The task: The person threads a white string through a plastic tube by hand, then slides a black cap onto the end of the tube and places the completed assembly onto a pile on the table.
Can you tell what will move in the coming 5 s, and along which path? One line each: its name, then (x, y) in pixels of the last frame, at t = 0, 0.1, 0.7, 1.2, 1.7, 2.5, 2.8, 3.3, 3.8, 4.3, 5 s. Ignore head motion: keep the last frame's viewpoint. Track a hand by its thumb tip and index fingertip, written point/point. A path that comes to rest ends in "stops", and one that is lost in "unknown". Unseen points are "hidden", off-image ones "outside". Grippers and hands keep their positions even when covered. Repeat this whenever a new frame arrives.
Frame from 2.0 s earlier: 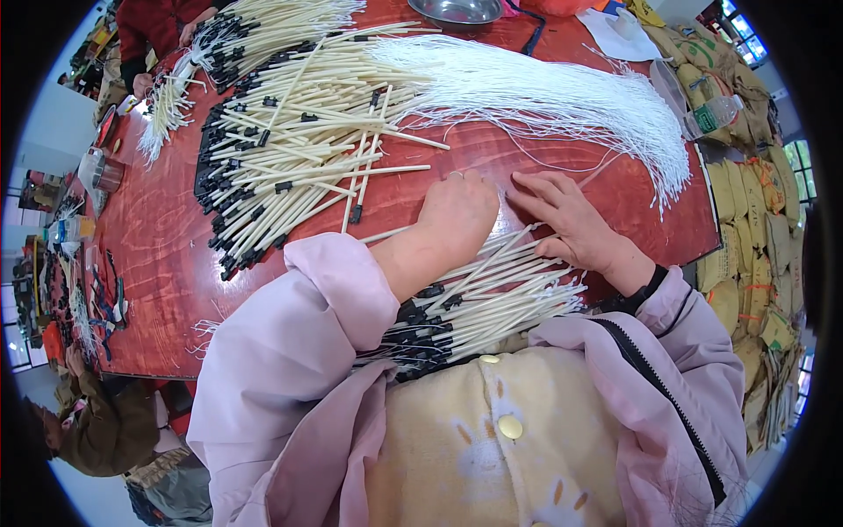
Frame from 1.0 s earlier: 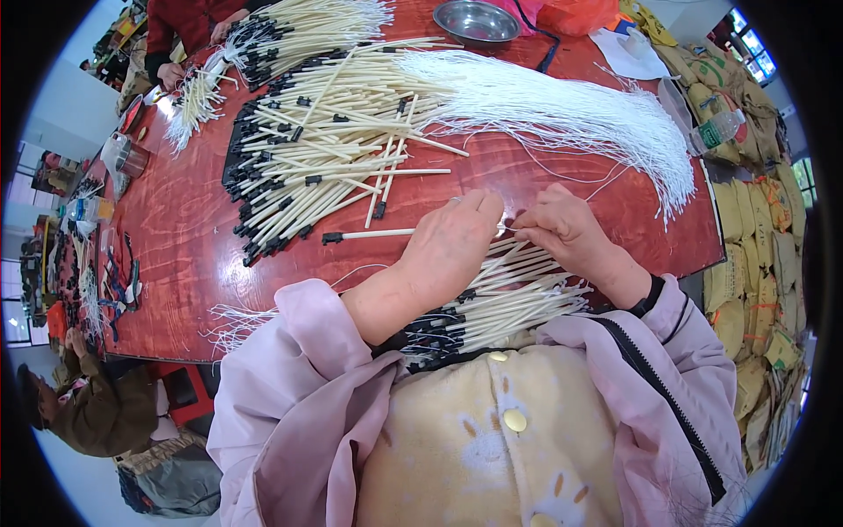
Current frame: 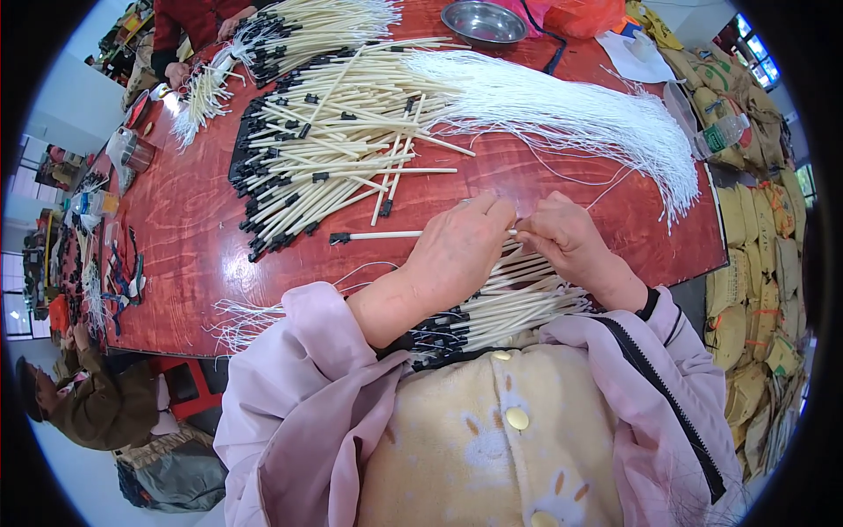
cream plastic tube with black cap: (420, 235) (425, 234) (441, 226) (442, 248) (518, 287) hidden hidden hidden hidden hidden hidden
thin white string: (516, 227) (504, 229) (419, 247) (337, 265) (335, 312) hidden hidden hidden hidden hidden hidden
thin white string: hidden hidden hidden hidden hidden (535, 162) (553, 182) (522, 192) (498, 194) (481, 200) (481, 200)
left hand: (505, 236)/(504, 225) (506, 237)/(507, 227) (422, 248)/(420, 205) (335, 250)/(350, 242) (178, 321)/(185, 327) (518, 220)/(522, 201) (536, 190)/(537, 180) (452, 206)/(442, 210) (416, 221)/(411, 228) (376, 220)/(363, 225) (361, 193)/(362, 181)
right hand: (520, 242)/(520, 235) (521, 242)/(522, 234) (529, 234)/(530, 229) (532, 239)/(529, 234) (599, 285)/(594, 268) (549, 227)/(556, 193) (566, 232)/(560, 205) (562, 226)/(560, 189) (554, 222)/(551, 179) stops

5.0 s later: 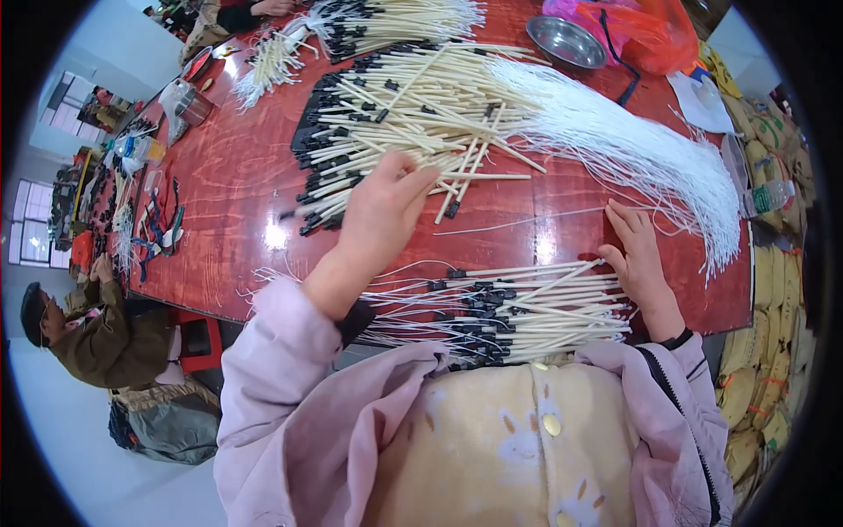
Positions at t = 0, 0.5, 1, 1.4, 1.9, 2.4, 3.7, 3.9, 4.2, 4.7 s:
cream plastic tube with black cap: (353, 192) (354, 258) (357, 257) (358, 254) (373, 254) (465, 246) (499, 243) (499, 241) (500, 241) (496, 235)
thin white string: (540, 217) (540, 217) (540, 217) (540, 217) (539, 223) (575, 231) (569, 246) (567, 247) (568, 239) (588, 230)
left hand: (429, 191)/(432, 179) (414, 241)/(414, 234) (417, 240)/(419, 232) (417, 236)/(418, 227) (436, 249)/(440, 245) (540, 234)/(543, 228) (478, 249)/(486, 242) (477, 249)/(485, 242) (484, 246)/(486, 242) (558, 245)/(562, 231)

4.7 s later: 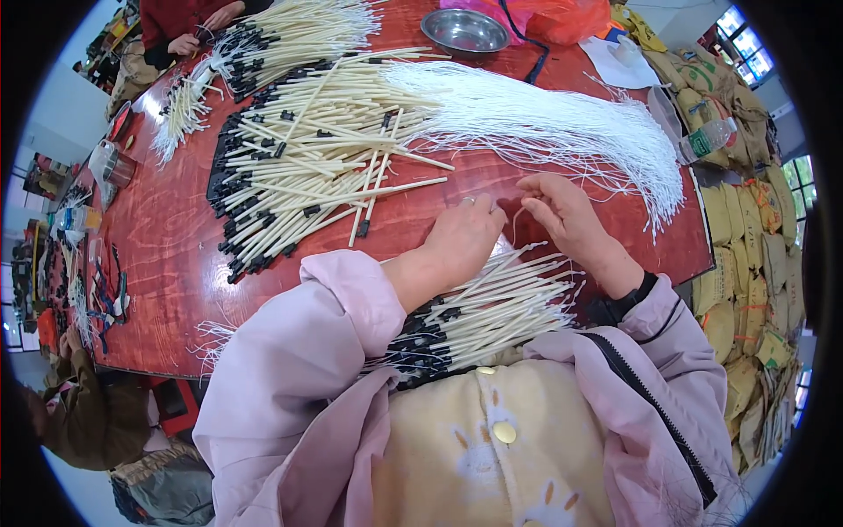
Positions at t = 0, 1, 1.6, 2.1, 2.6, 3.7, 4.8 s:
cream plastic tube with black cap: (417, 244) (404, 234) (409, 235) (413, 242) (409, 250) (462, 281) hidden
thin white string: (515, 217) (499, 226) (497, 226) hidden hidden (331, 298) hidden
left hand: (486, 239)/(487, 224) (484, 230)/(478, 220) (483, 237)/(492, 217) (477, 234)/(491, 170) (472, 239)/(496, 180) (365, 330)/(374, 309) (209, 371)/(200, 360)
right hand: (525, 209)/(522, 184) (513, 234)/(516, 231) (501, 238)/(504, 234) (498, 233)/(497, 225) (485, 231)/(485, 221) (539, 232)/(535, 222) (575, 269)/(571, 233)

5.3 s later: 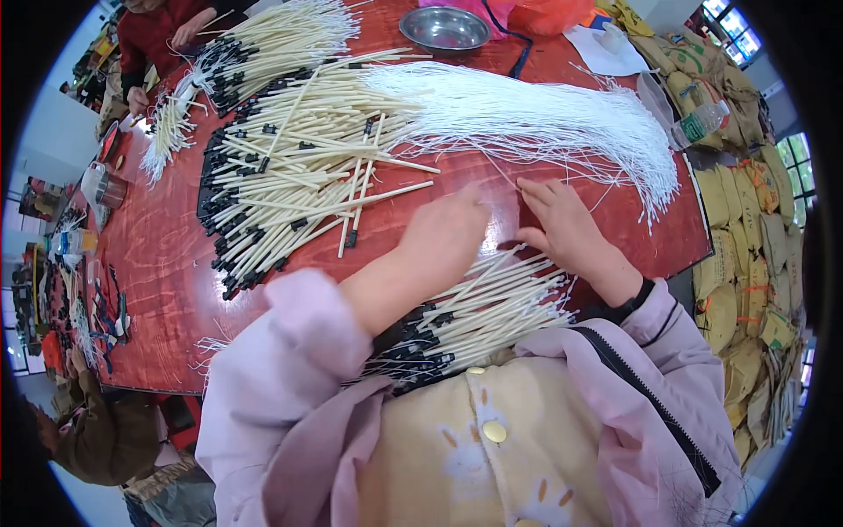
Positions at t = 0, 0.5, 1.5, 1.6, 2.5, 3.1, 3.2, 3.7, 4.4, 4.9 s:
cream plastic tube with black cap: hidden hidden hidden hidden (299, 295) (299, 300) (300, 301) (298, 301) (312, 299) (336, 288)
thin white string: (504, 175) (525, 214) (453, 242) (453, 242) (453, 242) (453, 242) (453, 242) (453, 242) (472, 234) (472, 227)
left hand: (481, 236)/(477, 221) (495, 222)/(493, 214) (399, 207)/(401, 196) (397, 203)/(399, 193) (320, 286)/(325, 274) (325, 294)/(330, 282) (324, 294)/(329, 281) (323, 292)/(327, 280) (337, 291)/(341, 278) (362, 281)/(368, 268)
right hand: (521, 231)/(525, 190) (536, 257)/(531, 218) (523, 251)/(512, 214) (522, 250)/(511, 214) (521, 244)/(506, 217) (522, 240)/(508, 217) (521, 240)/(507, 218) (518, 240)/(503, 219) (531, 251)/(518, 189) (526, 261)/(508, 207)

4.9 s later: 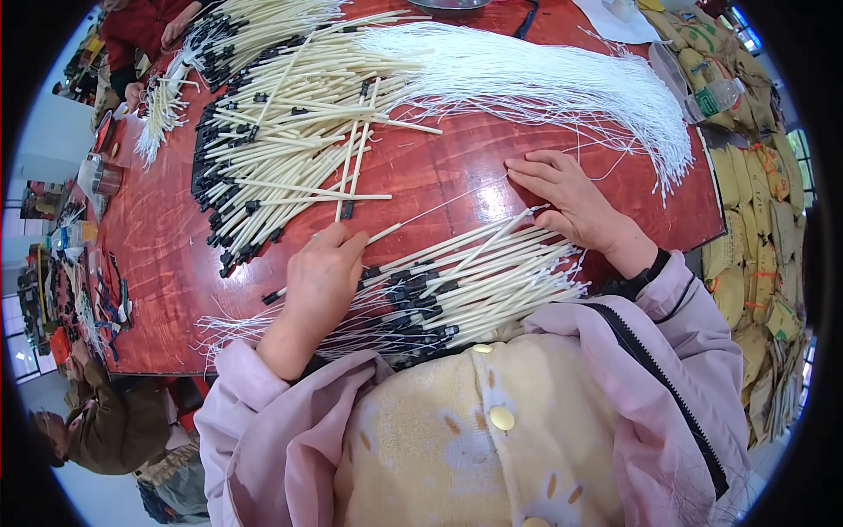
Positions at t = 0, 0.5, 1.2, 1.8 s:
cream plastic tube with black cap: (332, 261) (401, 228) (396, 229) (404, 227)
left hand: (358, 253)/(365, 238) (455, 219)/(457, 209) (363, 249)/(358, 234) (369, 242)/(366, 237)
right hand: (532, 229)/(513, 172) (526, 221)/(505, 170) (500, 203)/(476, 172) (506, 201)/(508, 194)

